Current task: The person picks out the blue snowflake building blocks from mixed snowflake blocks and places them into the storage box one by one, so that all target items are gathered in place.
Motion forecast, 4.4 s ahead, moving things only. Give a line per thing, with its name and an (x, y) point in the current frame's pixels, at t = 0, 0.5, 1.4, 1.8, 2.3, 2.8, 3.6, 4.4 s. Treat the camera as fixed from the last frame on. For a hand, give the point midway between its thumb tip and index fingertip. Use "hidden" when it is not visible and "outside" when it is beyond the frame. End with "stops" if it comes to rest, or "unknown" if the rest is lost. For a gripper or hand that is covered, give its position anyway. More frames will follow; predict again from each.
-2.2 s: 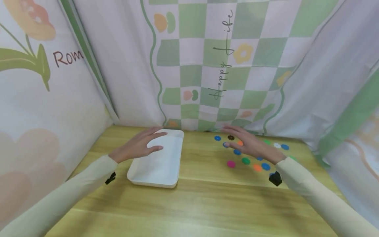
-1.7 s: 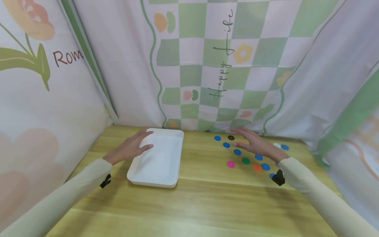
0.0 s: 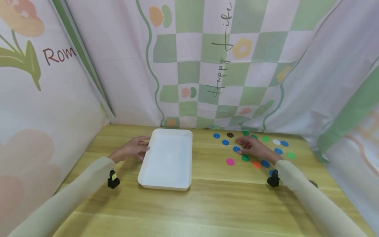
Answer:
white plastic tray: (167, 159) (172, 159) (177, 160) (183, 159) (188, 160) (188, 161) stops
blue snowflake block: (236, 149) (236, 149) (235, 143) (227, 141) (206, 134) (187, 138) (178, 140) (178, 140)
left hand: (158, 143) (163, 143) (166, 144) (171, 144) (176, 144) stops
right hand: (244, 146) (245, 149) (244, 140) (238, 138) (218, 134) (198, 136) (189, 139) (213, 125)

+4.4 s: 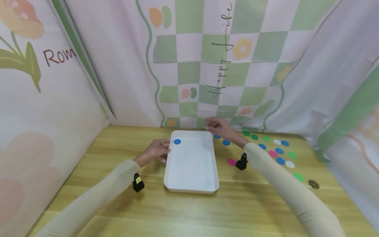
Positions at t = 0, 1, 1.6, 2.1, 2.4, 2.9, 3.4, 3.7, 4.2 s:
right hand: (213, 125) (235, 137) (234, 142) (235, 143) (235, 143) (235, 144) (236, 145) (237, 144) (234, 138)

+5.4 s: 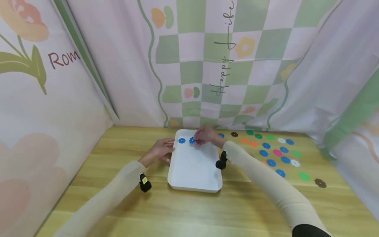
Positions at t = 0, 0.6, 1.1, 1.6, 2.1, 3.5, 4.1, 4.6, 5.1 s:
blue snowflake block: (192, 140) (180, 148) stops
right hand: (202, 139) (191, 145) (201, 135) (218, 125) (227, 127) (228, 136) (228, 137) (231, 137) (227, 130)

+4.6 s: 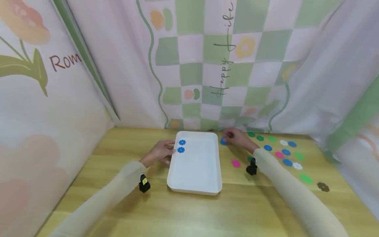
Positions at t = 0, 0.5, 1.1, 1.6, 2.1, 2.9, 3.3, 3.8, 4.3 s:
blue snowflake block: (224, 142) (216, 133) (194, 143) (181, 158) stops
right hand: (231, 138) (228, 131) (205, 141) (192, 155) (189, 155) (198, 142) (211, 134) (245, 128) (265, 132)

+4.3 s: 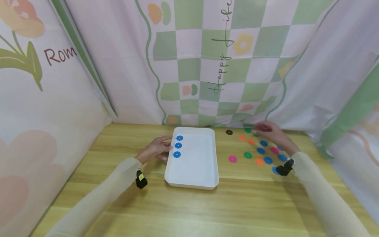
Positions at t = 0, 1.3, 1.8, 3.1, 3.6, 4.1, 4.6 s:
blue snowflake block: (264, 143) (264, 143) (264, 143) (261, 135) (230, 134) (202, 140) (185, 152)
right hand: (263, 128) (272, 141) (271, 143) (268, 134) (240, 133) (212, 138) (196, 150)

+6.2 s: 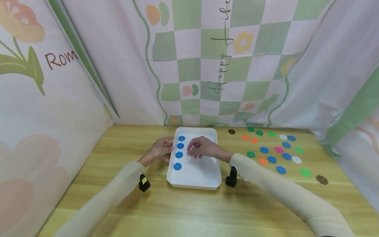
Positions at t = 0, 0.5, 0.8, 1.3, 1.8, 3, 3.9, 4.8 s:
blue snowflake block: (264, 150) (264, 150) (264, 150) (264, 150) (264, 150) (264, 150) (266, 146) (249, 139)
right hand: (196, 153) (213, 144) (229, 140) (255, 138) (272, 141) (272, 149) (273, 143) (257, 139)

